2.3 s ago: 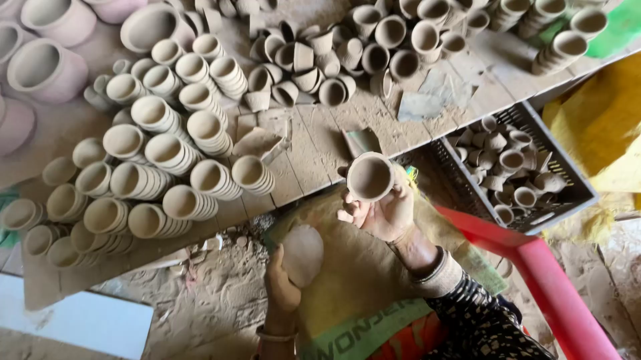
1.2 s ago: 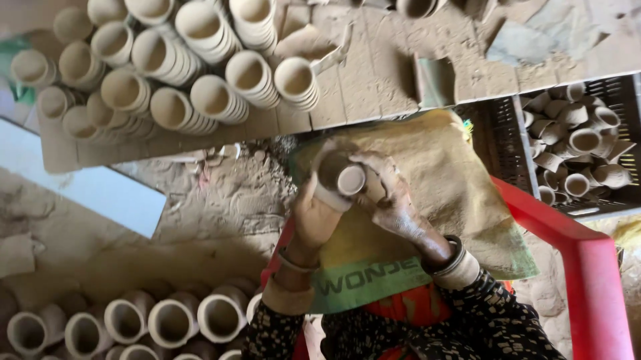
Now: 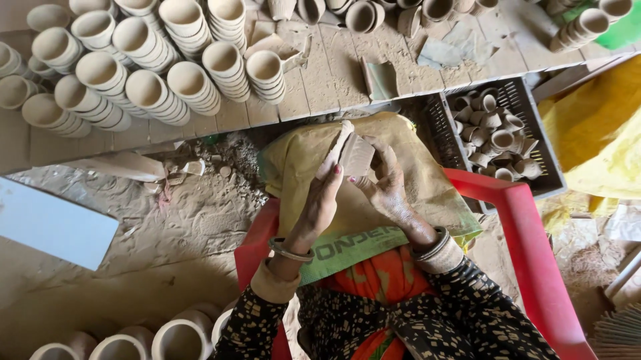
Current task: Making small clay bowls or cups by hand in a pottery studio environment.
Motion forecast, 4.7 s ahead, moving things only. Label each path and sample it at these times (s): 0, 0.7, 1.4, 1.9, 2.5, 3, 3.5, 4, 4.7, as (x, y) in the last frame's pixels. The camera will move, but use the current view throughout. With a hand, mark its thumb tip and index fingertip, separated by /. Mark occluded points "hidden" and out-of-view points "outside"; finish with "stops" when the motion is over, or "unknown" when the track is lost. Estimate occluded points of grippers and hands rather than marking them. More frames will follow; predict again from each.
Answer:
small ribbed clay cup: (357, 156) (411, 173) (424, 178) (392, 153) (401, 150) (403, 152) (396, 148) (360, 159) (370, 157)
dusty sandpaper piece: (338, 150) (320, 158) (323, 161) (325, 162) (322, 163) (323, 163) (329, 166) (341, 168) (350, 160)
left hand: (337, 167)/(345, 149) (306, 157)/(308, 136) (308, 157)/(308, 135) (310, 158)/(309, 134) (308, 158)/(305, 135) (309, 158)/(307, 135) (310, 157)/(313, 135) (330, 162)/(344, 133) (371, 188)/(364, 151)
right hand: (347, 180)/(365, 138) (427, 146)/(388, 170) (419, 148)/(408, 181) (429, 140)/(385, 127) (437, 139)/(388, 146) (420, 141)/(380, 151) (434, 141)/(380, 137) (358, 173)/(362, 157) (367, 175)/(369, 170)

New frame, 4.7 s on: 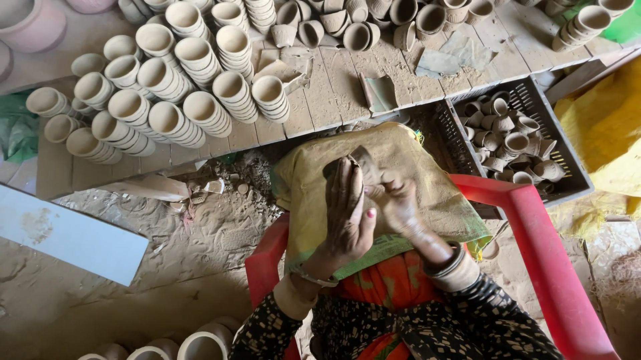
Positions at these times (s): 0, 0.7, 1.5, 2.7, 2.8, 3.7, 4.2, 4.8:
small ribbed clay cup: (367, 170) (340, 199) (334, 211) (371, 193) (360, 196) (351, 205) (352, 196) (362, 212)
dusty sandpaper piece: (340, 175) (314, 177) (321, 177) (323, 193) (331, 172) (317, 182) (334, 192) (356, 216)
left hand: (364, 200)/(352, 165) (314, 181)/(304, 153) (294, 172)/(307, 150) (370, 213)/(355, 174) (349, 190)/(333, 154) (297, 166)/(306, 139) (309, 184)/(329, 152) (348, 199)/(359, 168)
right hand: (365, 188)/(366, 183) (354, 216)/(350, 224) (343, 234)/(334, 224) (372, 205)/(356, 190) (370, 210)/(355, 197) (376, 203)/(355, 196) (372, 197)/(370, 174) (360, 216)/(367, 192)

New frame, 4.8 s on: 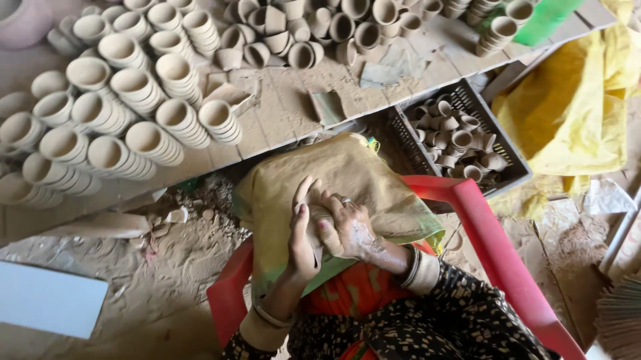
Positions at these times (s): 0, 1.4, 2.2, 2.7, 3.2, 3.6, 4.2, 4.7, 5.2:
small ribbed clay cup: (320, 220) hidden hidden hidden (351, 226) (354, 225) (358, 224) (370, 214) (385, 177)
dusty sandpaper piece: (314, 225) (347, 203) (347, 205) (352, 200) (357, 197) (350, 210) (337, 187) (327, 181) (316, 176)
left hand: (303, 209)/(312, 177) (416, 231)/(416, 215) (405, 239)/(412, 220) (358, 190)/(349, 169) (340, 177)/(354, 166) (418, 237)/(425, 214) (332, 185)/(343, 172) (340, 172)/(353, 161) (321, 183)/(313, 165)
right hand: (319, 224)/(324, 200) (354, 204)/(346, 200) (357, 201)/(346, 190) (353, 216)/(343, 212) (353, 224)/(349, 211) (351, 221)/(347, 212) (356, 211)/(348, 209) (364, 227)/(368, 203) (396, 150)/(364, 175)

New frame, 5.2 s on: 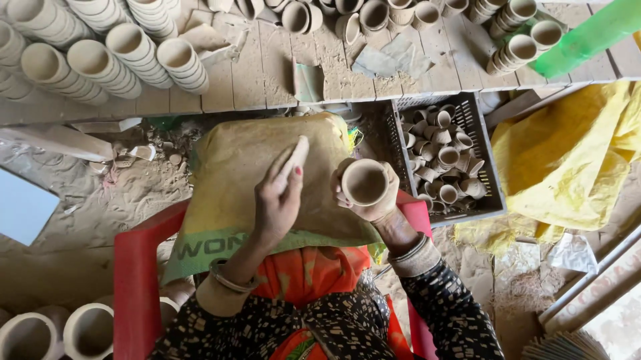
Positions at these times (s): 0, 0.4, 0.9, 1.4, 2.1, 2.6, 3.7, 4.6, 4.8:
small ribbed clay cup: (365, 183) (357, 188) (341, 187) (341, 192) (338, 185) (350, 191) (368, 180) (365, 184) (365, 185)
dusty sandpaper piece: (294, 162) (321, 199) (315, 195) (312, 190) (314, 196) (311, 172) (323, 175) (364, 178) (332, 180)
left hand: (296, 171)/(295, 150) (353, 211)/(360, 188) (348, 201)/(350, 185) (333, 226)/(343, 201) (345, 208)/(344, 187) (327, 201)/(341, 188) (346, 206)/(343, 168) (397, 226)/(409, 192) (362, 219)/(369, 185)
right hand: (384, 159)/(344, 175) (368, 168)/(343, 175) (339, 182)/(338, 178) (340, 184)/(329, 177) (344, 171)/(329, 173) (340, 195)/(342, 177) (386, 158)/(362, 158) (349, 182)/(353, 158) (345, 190)/(352, 166)

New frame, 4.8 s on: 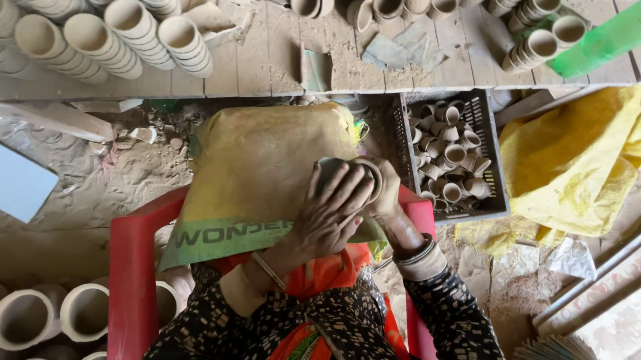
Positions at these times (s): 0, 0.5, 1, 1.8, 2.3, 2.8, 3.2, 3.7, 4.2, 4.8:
small ribbed clay cup: (369, 181) (381, 169) (357, 182) (377, 190) (361, 192) (362, 191) (364, 184) (363, 181) (361, 186) (363, 175)
dusty sandpaper piece: (335, 175) (305, 161) (319, 167) (341, 178) (327, 162) (297, 176) (321, 190) (325, 193) (322, 193) (327, 188)
left hand: (364, 216)/(374, 181) (319, 185)/(316, 152) (334, 194)/(331, 153) (377, 226)/(384, 191) (353, 179)/(352, 156) (324, 200)/(316, 158) (359, 222)/(363, 190) (364, 217)/(366, 193) (355, 216)/(366, 199) (355, 213)/(368, 190)
right hand: (348, 186)/(357, 161) (368, 178)/(376, 150) (380, 164)/(346, 167) (365, 173)/(354, 162) (352, 184)/(356, 170) (374, 176)/(345, 178) (373, 169)/(356, 163) (359, 174)/(347, 170) (371, 169)/(349, 172) (370, 168)/(362, 159)

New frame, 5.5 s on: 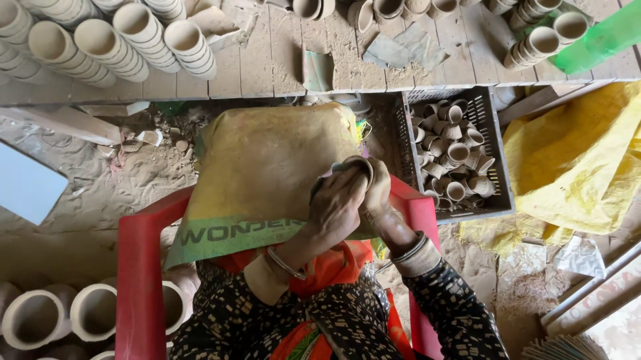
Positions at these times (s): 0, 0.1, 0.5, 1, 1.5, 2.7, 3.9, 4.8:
small ribbed clay cup: (359, 172) (358, 175) (354, 178) (357, 175) (358, 178) (385, 172) (367, 185) (365, 191)
dusty sandpaper piece: (325, 183) (324, 182) (320, 186) (324, 185) (329, 187) (305, 164) (322, 169) (331, 170)
left hand: (356, 197)/(366, 173) (355, 196)/(365, 182) (354, 197)/(361, 174) (354, 201)/(365, 177) (354, 206)/(368, 185) (307, 189)/(334, 159) (357, 198)/(354, 164) (352, 190)/(357, 157)
right hand: (361, 165)/(352, 164) (362, 165)/(356, 161) (363, 169)/(351, 165) (366, 165)/(358, 159) (357, 171)/(348, 166) (400, 146)/(368, 161) (379, 158)/(354, 159) (373, 175)/(359, 167)

